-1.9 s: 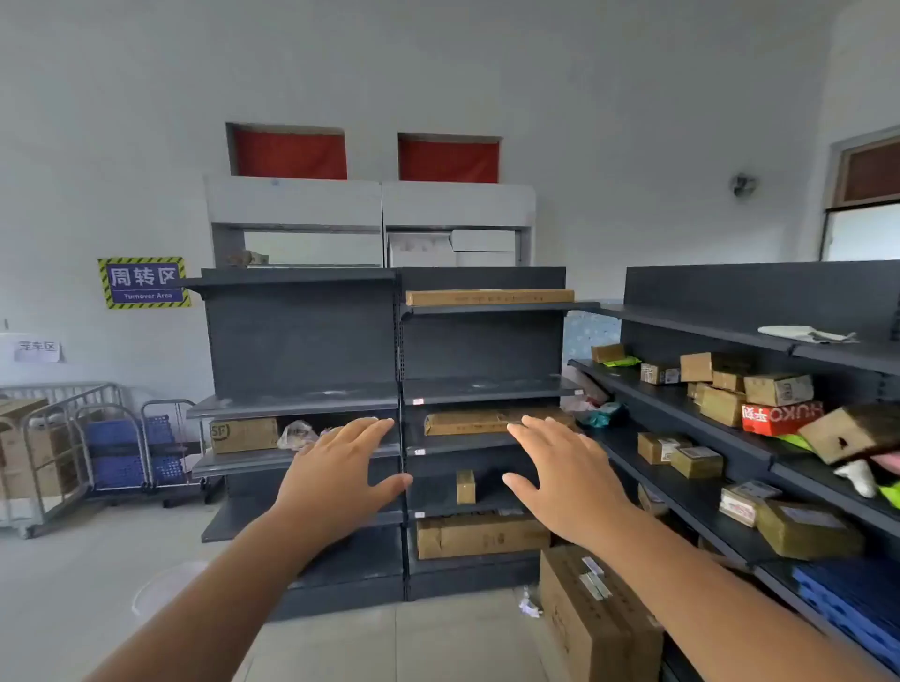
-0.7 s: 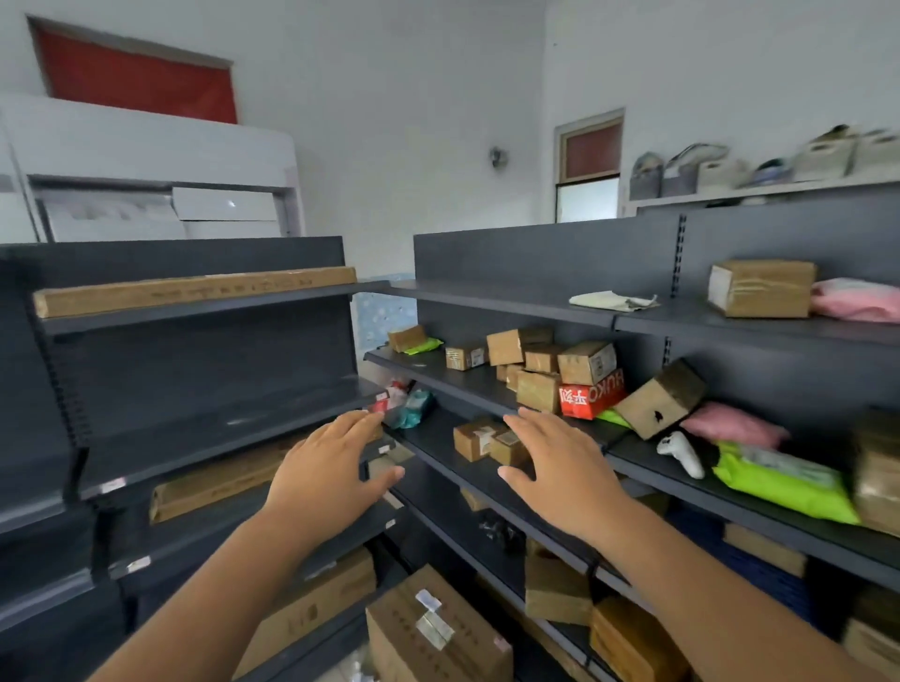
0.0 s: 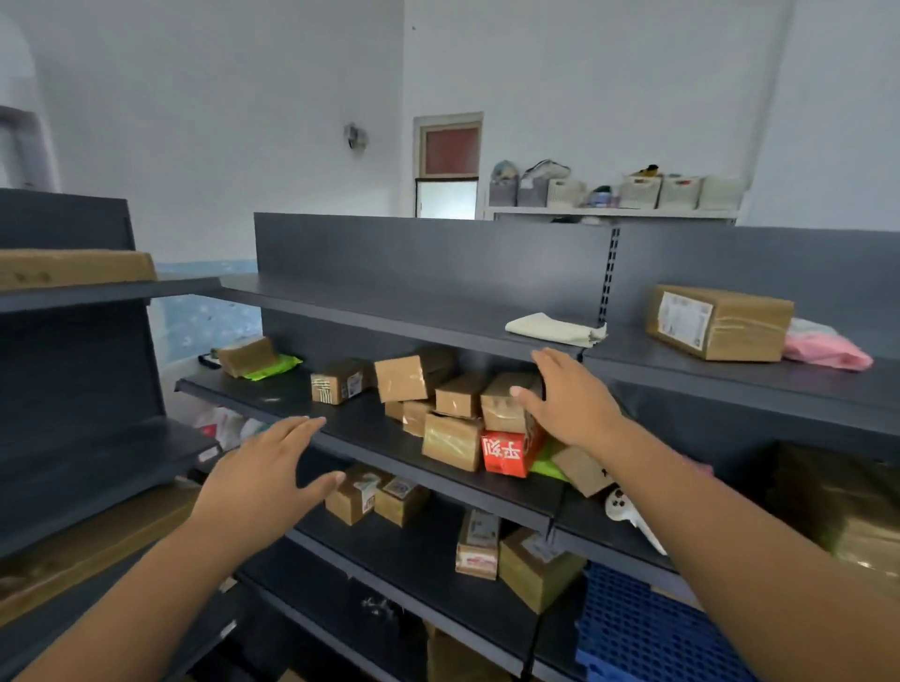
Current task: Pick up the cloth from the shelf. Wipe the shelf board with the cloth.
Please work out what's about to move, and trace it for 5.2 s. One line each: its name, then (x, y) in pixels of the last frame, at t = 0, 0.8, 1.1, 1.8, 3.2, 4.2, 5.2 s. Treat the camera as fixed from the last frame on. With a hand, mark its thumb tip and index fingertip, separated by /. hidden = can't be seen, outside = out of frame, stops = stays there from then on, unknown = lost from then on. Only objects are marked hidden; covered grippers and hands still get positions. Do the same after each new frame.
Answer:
off-white cleaning cloth: (554, 329) (546, 340) (413, 345) (133, 464) outside outside outside
left hand: (345, 468)/(323, 408) (393, 400)/(384, 363) (328, 399)/(317, 364) outside outside outside outside
right hand: (515, 388)/(534, 349) (525, 342)/(515, 324) (413, 344)/(409, 341) (136, 433)/(144, 444) outside outside outside

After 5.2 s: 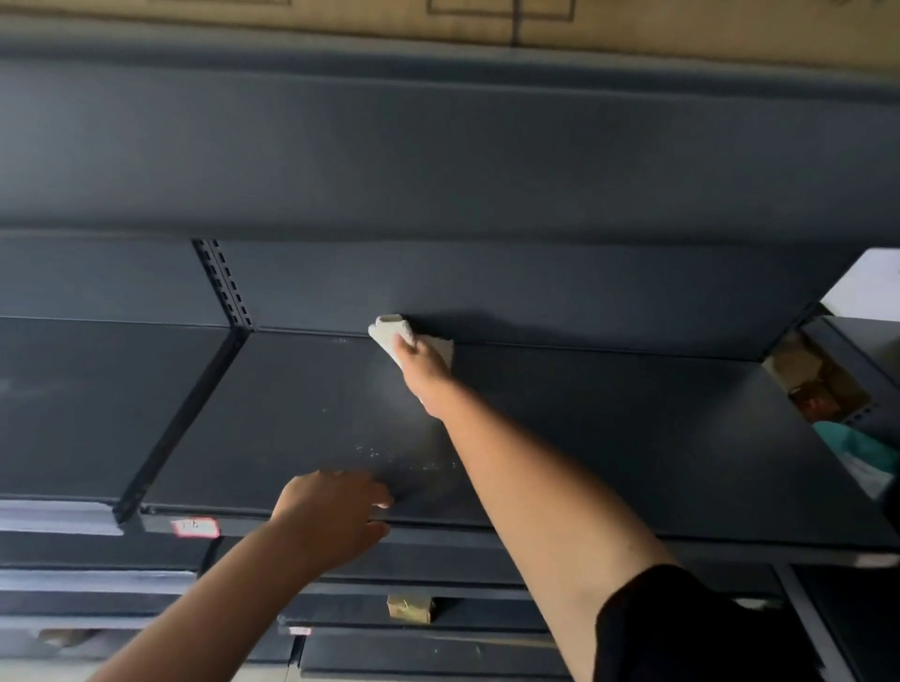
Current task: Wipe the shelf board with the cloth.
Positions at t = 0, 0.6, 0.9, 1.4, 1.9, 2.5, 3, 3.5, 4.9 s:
off-white cleaning cloth: (408, 346) (665, 395) (509, 434) (377, 388) (483, 467) (199, 411) (462, 396) (234, 364) (297, 411)
left hand: (393, 517)/(396, 493) (340, 528)/(348, 496) (241, 521)/(251, 500) (225, 526)/(237, 521) (200, 558)/(225, 525) (68, 526)/(85, 486) (85, 509)/(101, 488) (81, 507)/(100, 485) outside
right hand: (395, 336)/(389, 345) (655, 405)/(657, 403) (458, 436)/(468, 436) (422, 356)/(407, 360) (431, 466)/(445, 453) (240, 377)/(234, 376) (412, 387)/(429, 390) (254, 331)/(243, 344) (259, 402)/(288, 398)

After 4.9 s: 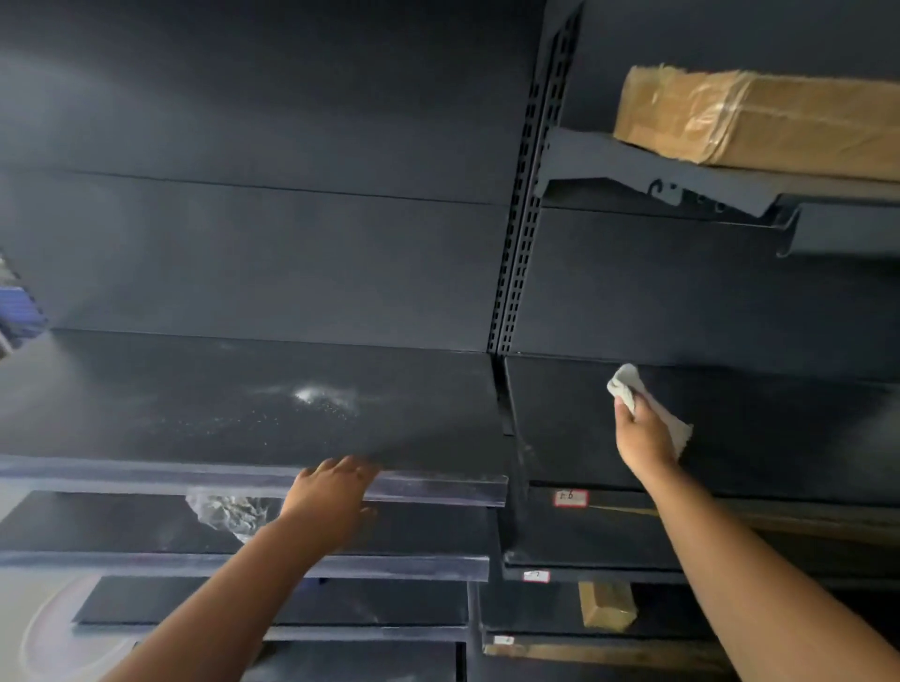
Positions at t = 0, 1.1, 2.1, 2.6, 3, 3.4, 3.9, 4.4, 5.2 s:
off-white cleaning cloth: (648, 406) (514, 421) (370, 373) (368, 386) (238, 363) (475, 340) (285, 354) (301, 317) (130, 381)
left hand: (376, 504)/(380, 455) (357, 509)/(366, 457) (154, 456)/(166, 466) (166, 454)/(176, 463) (180, 460)/(176, 464) (174, 453)/(181, 459) (178, 455)/(185, 460) (170, 458)/(178, 462) outside
right hand: (621, 399)/(620, 400) (468, 421)/(472, 417) (393, 348)/(384, 340) (331, 387)/(343, 385) (256, 340)/(247, 343) (459, 338)/(468, 339) (244, 356)/(253, 361) (318, 293)/(311, 290) (96, 377)/(107, 371)

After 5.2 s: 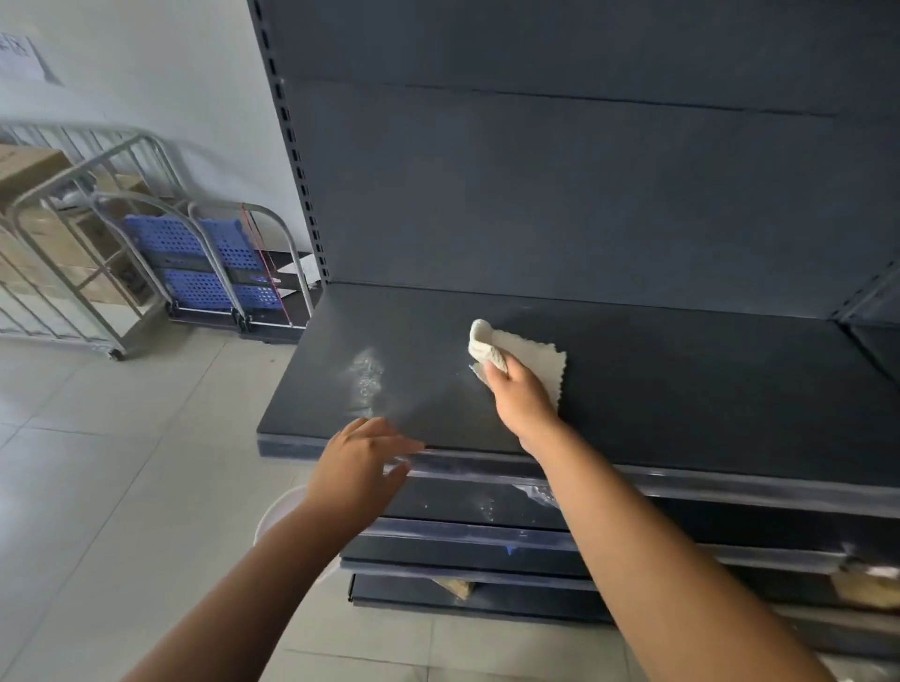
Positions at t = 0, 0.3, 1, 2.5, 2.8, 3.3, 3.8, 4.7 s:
off-white cleaning cloth: (519, 364) (521, 337) (594, 398) (310, 312) (516, 279) (382, 299) (475, 263) (292, 357)
left hand: (409, 465)/(423, 446) (396, 459)/(416, 451) (401, 461)/(418, 454) (262, 435)/(288, 430) (269, 436)/(287, 436) (267, 445)/(279, 434) (269, 434)/(281, 436) (173, 474)/(198, 458)
right hand: (487, 360)/(477, 350) (571, 305)/(560, 300) (539, 400)/(540, 378) (335, 287)/(325, 289) (531, 258)/(541, 246) (336, 306)/(337, 299) (506, 233)/(496, 233) (246, 355)/(261, 337)

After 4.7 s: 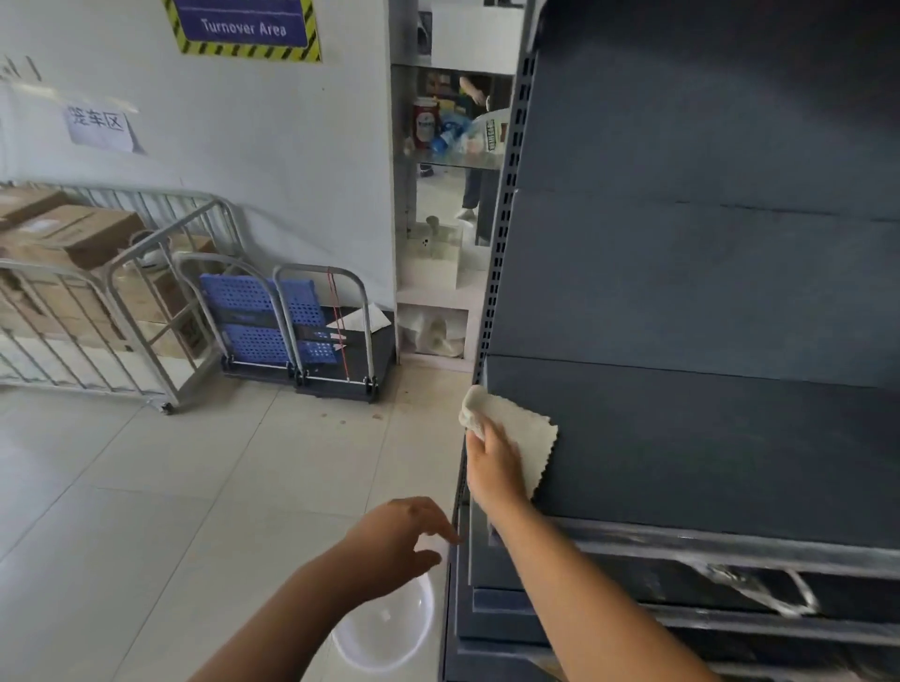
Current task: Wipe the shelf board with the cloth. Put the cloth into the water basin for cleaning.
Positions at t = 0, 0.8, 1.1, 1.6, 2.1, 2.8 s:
off-white cleaning cloth: (512, 435) (552, 406) (385, 466) (347, 516) (331, 563) (337, 586)
left hand: (438, 557)/(460, 540) (356, 518)/(369, 501) (344, 507)/(353, 479) (317, 496)/(335, 502) (304, 543)/(305, 530) (300, 611)/(311, 575)
right hand: (472, 432)/(472, 413) (514, 406)/(512, 389) (398, 419)/(390, 416) (381, 464)/(361, 469) (363, 537)/(357, 513) (370, 596)/(369, 577)

